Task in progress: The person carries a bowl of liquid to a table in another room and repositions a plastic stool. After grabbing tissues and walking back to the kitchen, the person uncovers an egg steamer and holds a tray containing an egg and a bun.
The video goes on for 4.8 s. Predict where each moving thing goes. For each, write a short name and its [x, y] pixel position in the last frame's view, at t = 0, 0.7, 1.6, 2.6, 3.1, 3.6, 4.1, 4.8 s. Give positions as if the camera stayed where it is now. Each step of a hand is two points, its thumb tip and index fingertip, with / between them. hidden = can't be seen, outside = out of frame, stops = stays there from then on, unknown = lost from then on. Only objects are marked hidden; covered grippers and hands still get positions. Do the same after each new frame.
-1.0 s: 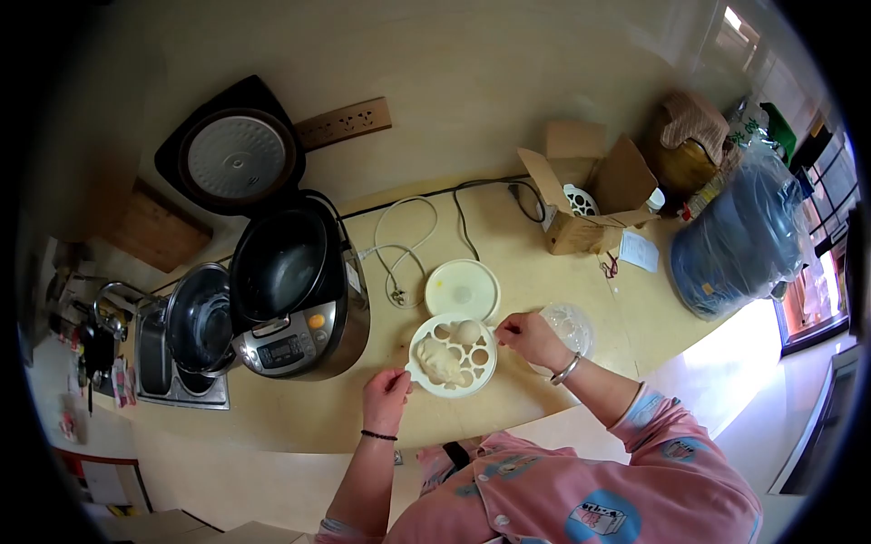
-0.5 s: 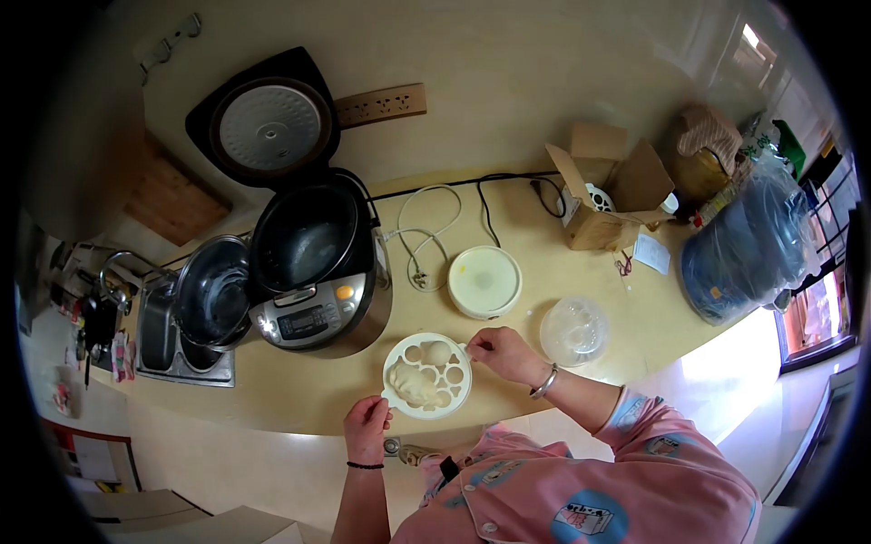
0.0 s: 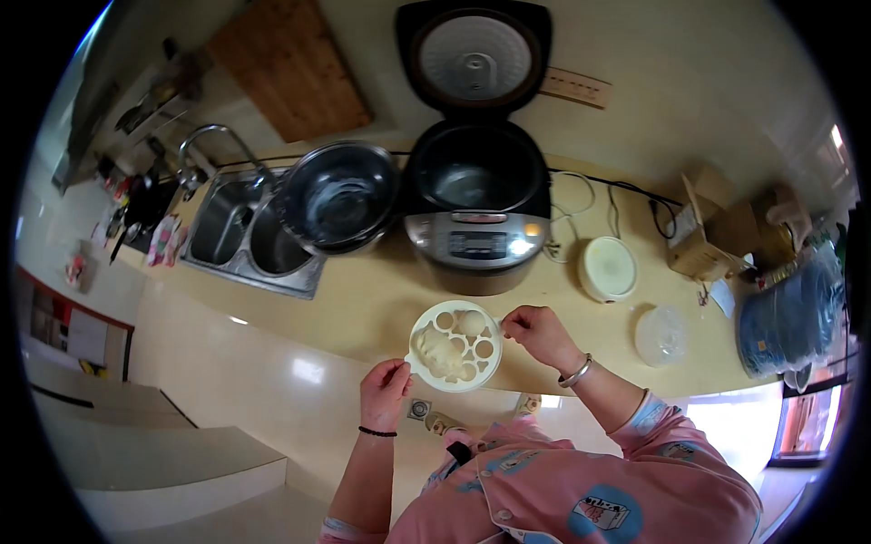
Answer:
white egg steamer tray: [456, 347] [250, 322] [141, 285] [96, 299] [86, 295] [92, 271] [98, 253] [103, 231]
left hand: [405, 367]/[406, 365] [223, 345]/[228, 345] [132, 303]/[134, 305] [93, 313]/[94, 314] [83, 305]/[84, 306] [88, 280]/[89, 281] [94, 256]/[95, 257] [100, 234]/[100, 236]
right hand: [507, 326]/[507, 327] [274, 290]/[281, 293] [149, 262]/[152, 264] [99, 284]/[101, 285] [89, 282]/[91, 284] [95, 261]/[97, 263] [101, 247]/[102, 248] [106, 227]/[106, 222]

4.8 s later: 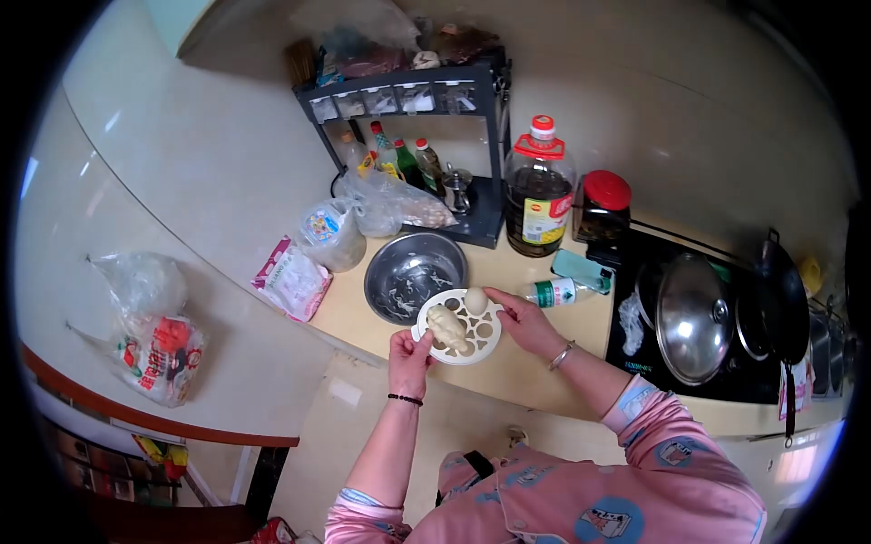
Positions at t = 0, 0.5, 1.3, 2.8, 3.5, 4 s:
white egg steamer tray: [459, 326] [423, 300] [409, 288] [409, 286] [417, 287] [452, 310]
left hand: [427, 333]/[417, 338] [401, 298]/[391, 310] [379, 295]/[378, 297] [375, 300]/[374, 298] [379, 297]/[381, 298] [410, 311]/[412, 312]
right hand: [500, 317]/[488, 290] [459, 289]/[446, 269] [439, 279]/[441, 255] [446, 281]/[453, 258] [455, 286]/[456, 277] [494, 312]/[493, 311]

